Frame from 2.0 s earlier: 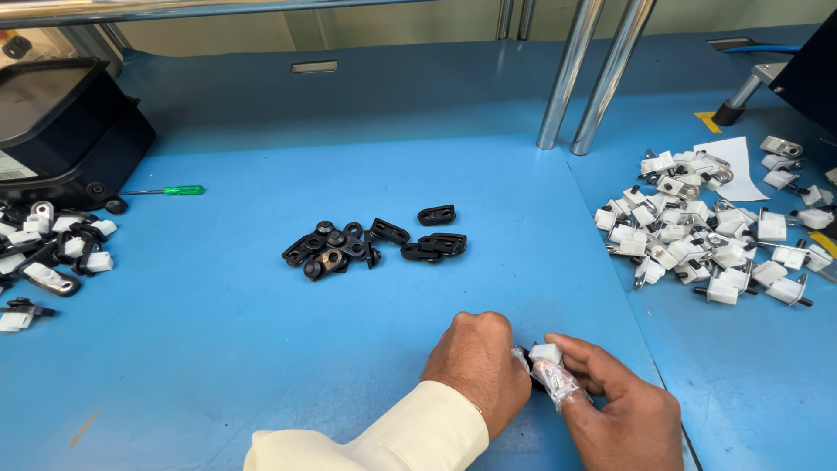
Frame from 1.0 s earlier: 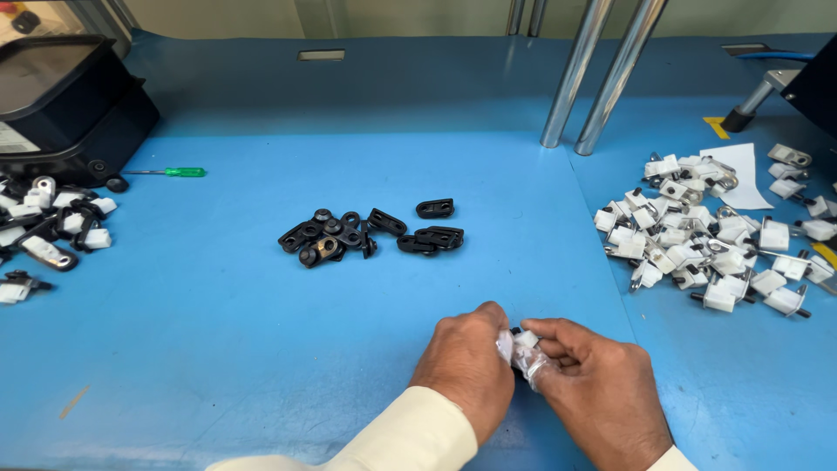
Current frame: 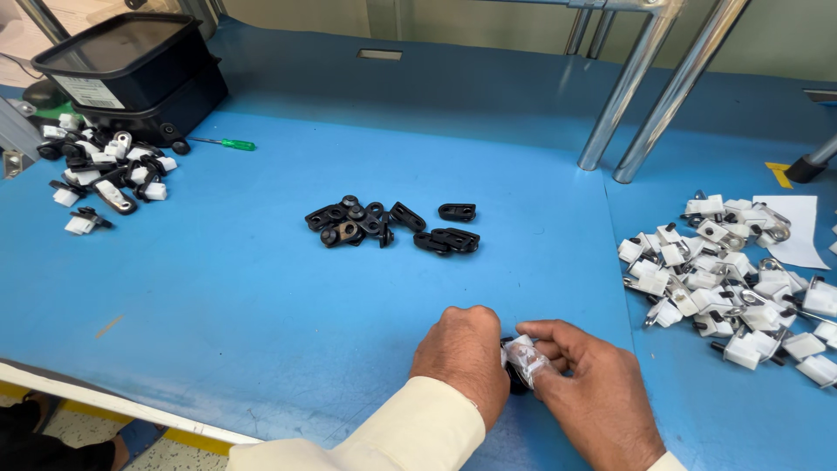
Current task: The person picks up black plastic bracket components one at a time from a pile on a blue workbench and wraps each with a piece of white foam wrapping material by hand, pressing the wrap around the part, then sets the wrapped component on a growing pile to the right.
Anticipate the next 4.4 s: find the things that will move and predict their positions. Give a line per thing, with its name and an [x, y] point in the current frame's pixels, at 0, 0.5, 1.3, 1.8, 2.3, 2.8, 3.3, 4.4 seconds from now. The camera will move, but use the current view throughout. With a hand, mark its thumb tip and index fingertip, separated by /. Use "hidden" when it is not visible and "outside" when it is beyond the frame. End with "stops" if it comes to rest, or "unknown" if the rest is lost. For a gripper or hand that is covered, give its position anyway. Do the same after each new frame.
black oblong bracket cover: [514, 372] [513, 371] [515, 378] [505, 350] [491, 333] [500, 340] [496, 340] [492, 332]
white block with metal bracket: [521, 348] [523, 353] [517, 355] [516, 352] [505, 336] [506, 338] [507, 338] [501, 327]
left hand: [492, 369]/[484, 359] [496, 366]/[493, 362] [491, 377]/[490, 368] [486, 378]/[493, 364] [495, 362]/[481, 323] [499, 368]/[499, 317] [486, 366]/[496, 319] [489, 349]/[491, 307]
right hand: [527, 363]/[523, 331] [544, 365]/[528, 335] [522, 357]/[518, 342] [538, 342]/[519, 348] [529, 329]/[517, 327] [524, 342]/[521, 353] [526, 333]/[507, 350] [541, 354]/[526, 345]

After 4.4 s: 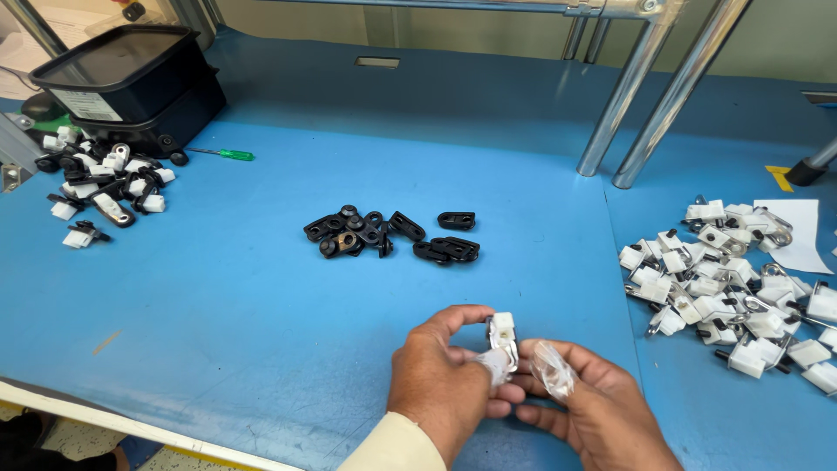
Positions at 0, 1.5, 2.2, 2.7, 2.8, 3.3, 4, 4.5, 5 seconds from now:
black oblong bracket cover: [493, 340] [498, 338] [493, 325] [493, 322] [496, 323] [506, 346] [519, 334] [529, 333] [530, 329]
white block with metal bracket: [502, 335] [502, 331] [502, 322] [497, 319] [494, 318] [512, 346] [520, 344] [522, 340] [524, 333]
left hand: [490, 358]/[492, 315] [502, 351]/[494, 311] [505, 337]/[490, 310] [505, 336]/[484, 312] [504, 331]/[482, 311] [498, 358]/[499, 323] [509, 352]/[510, 322] [506, 343]/[511, 332] [506, 332]/[513, 334]
right hand: [543, 361]/[528, 352] [539, 341]/[514, 352] [531, 349]/[515, 347] [532, 348]/[515, 342] [536, 342]/[516, 339] [551, 346]/[533, 343] [558, 337]/[541, 343] [548, 343]/[533, 342] [554, 344]/[533, 344]

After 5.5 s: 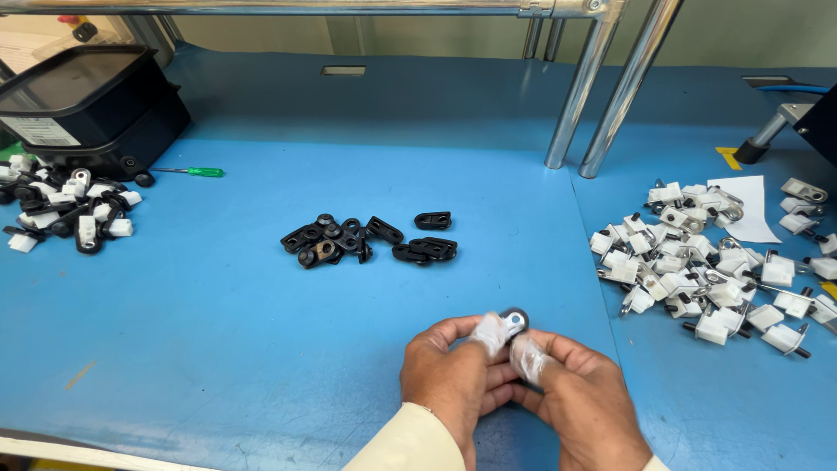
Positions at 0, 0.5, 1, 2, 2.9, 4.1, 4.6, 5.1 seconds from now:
black oblong bracket cover: [513, 323] [509, 323] [497, 325] [115, 214] stops
white block with metal bracket: [509, 326] [505, 324] [505, 318] [115, 205] stops
black oblong bracket cover: [433, 221] [433, 221] [433, 221] [433, 221] [502, 341] [491, 380] [493, 377] [517, 383]
white block with metal bracket: [783, 339] [783, 339] [783, 339] [783, 339] [783, 339] [836, 385] [563, 349] [522, 360]
left hand: [489, 326]/[495, 328] [485, 338]/[498, 333] [506, 350]/[492, 308] [156, 259]/[139, 231] [492, 359]/[495, 343] [481, 370]/[482, 363] [488, 371]/[481, 365] [504, 371]/[493, 382]
right hand: [524, 346]/[507, 344] [524, 345]/[511, 344] [543, 329]/[525, 327] [515, 254]/[515, 248] [766, 353]/[763, 330] [776, 396]/[779, 352] [602, 382]/[602, 338] [568, 394]/[570, 348]

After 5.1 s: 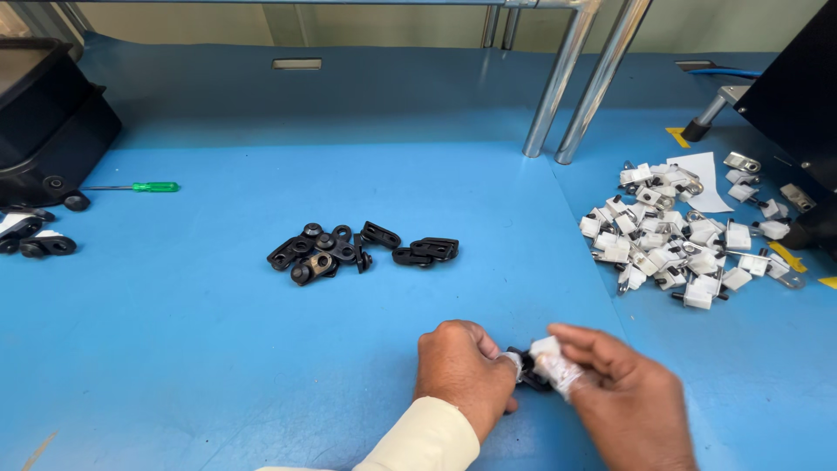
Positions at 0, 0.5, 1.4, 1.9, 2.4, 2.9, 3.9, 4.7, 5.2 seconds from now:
black oblong bracket cover: [527, 370] [526, 374] [505, 355] [513, 357] [505, 358] [500, 359] [496, 357] [473, 337] [476, 339]
white block with metal bracket: [544, 351] [536, 352] [526, 349] [520, 344] [514, 344] [518, 341] [510, 346] [496, 336] [490, 339]
left hand: [506, 359]/[498, 372] [501, 362]/[500, 363] [509, 379]/[503, 347] [501, 371]/[488, 368] [496, 364]/[484, 362] [499, 366]/[492, 365] [478, 364]/[480, 352] [480, 364]/[473, 322] [479, 365]/[480, 324]
right hand: [562, 371]/[559, 328] [551, 373]/[544, 338] [544, 350]/[526, 336] [528, 344]/[519, 330] [516, 343]/[511, 323] [526, 338]/[505, 324] [509, 341]/[498, 326] [509, 326]/[500, 321] [501, 335]/[492, 347]

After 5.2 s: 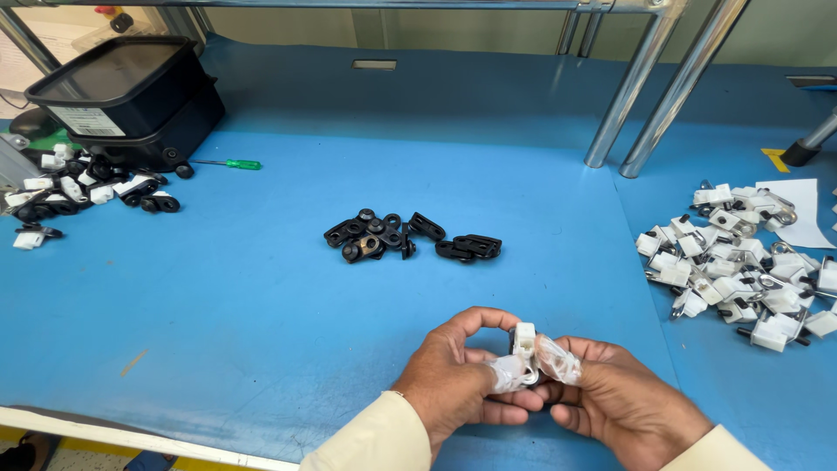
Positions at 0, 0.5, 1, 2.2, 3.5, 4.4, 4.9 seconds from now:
black oblong bracket cover: [515, 349] [508, 343] [497, 334] [523, 339] [514, 330] [531, 325] [528, 325]
white block with metal bracket: [524, 344] [512, 348] [506, 330] [514, 339] [514, 345] [529, 332] [530, 337]
left hand: [511, 371]/[518, 332] [513, 368]/[507, 334] [501, 352]/[496, 320] [499, 342]/[502, 315] [509, 364]/[511, 336] [511, 343]/[529, 343] [514, 355]/[525, 338]
right hand: [540, 347]/[530, 359] [554, 374]/[535, 349] [538, 351]/[521, 361] [554, 340]/[541, 348] [558, 341]/[543, 340] [564, 346]/[552, 327] [553, 354]/[557, 328]

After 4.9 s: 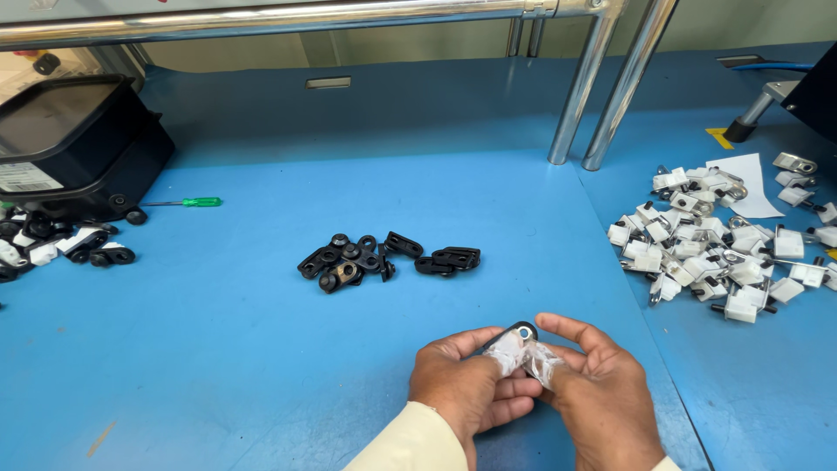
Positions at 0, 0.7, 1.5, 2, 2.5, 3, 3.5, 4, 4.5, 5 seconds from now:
black oblong bracket cover: [517, 335] [526, 342] [506, 344] [216, 291] [64, 277] [24, 280] hidden hidden hidden hidden
white block with metal bracket: [518, 338] [522, 345] [531, 341] [210, 289] hidden hidden hidden hidden hidden hidden
black oblong bracket cover: [459, 256] [459, 256] [459, 256] [459, 256] [459, 256] [494, 279] [528, 369] [526, 388] stops
white block with metal bracket: [743, 307] [743, 307] [743, 307] [743, 307] [743, 307] [743, 307] [743, 307] [746, 316] [749, 315] [722, 323]
left hand: [505, 358]/[514, 339] [496, 366]/[518, 353] [505, 372]/[515, 335] [200, 326]/[191, 300] [94, 305]/[75, 285] [471, 276]/[486, 248] [517, 386]/[516, 374] [508, 380]/[520, 370] [512, 380]/[519, 370] [523, 383]/[517, 379]
right hand: [542, 351]/[543, 324] [555, 353]/[542, 342] [561, 341]/[543, 339] [524, 355]/[514, 346] [529, 281]/[522, 264] [532, 303]/[517, 270] [764, 327]/[768, 291] [778, 344]/[766, 299] [813, 336]/[769, 303] [769, 333]/[738, 306]

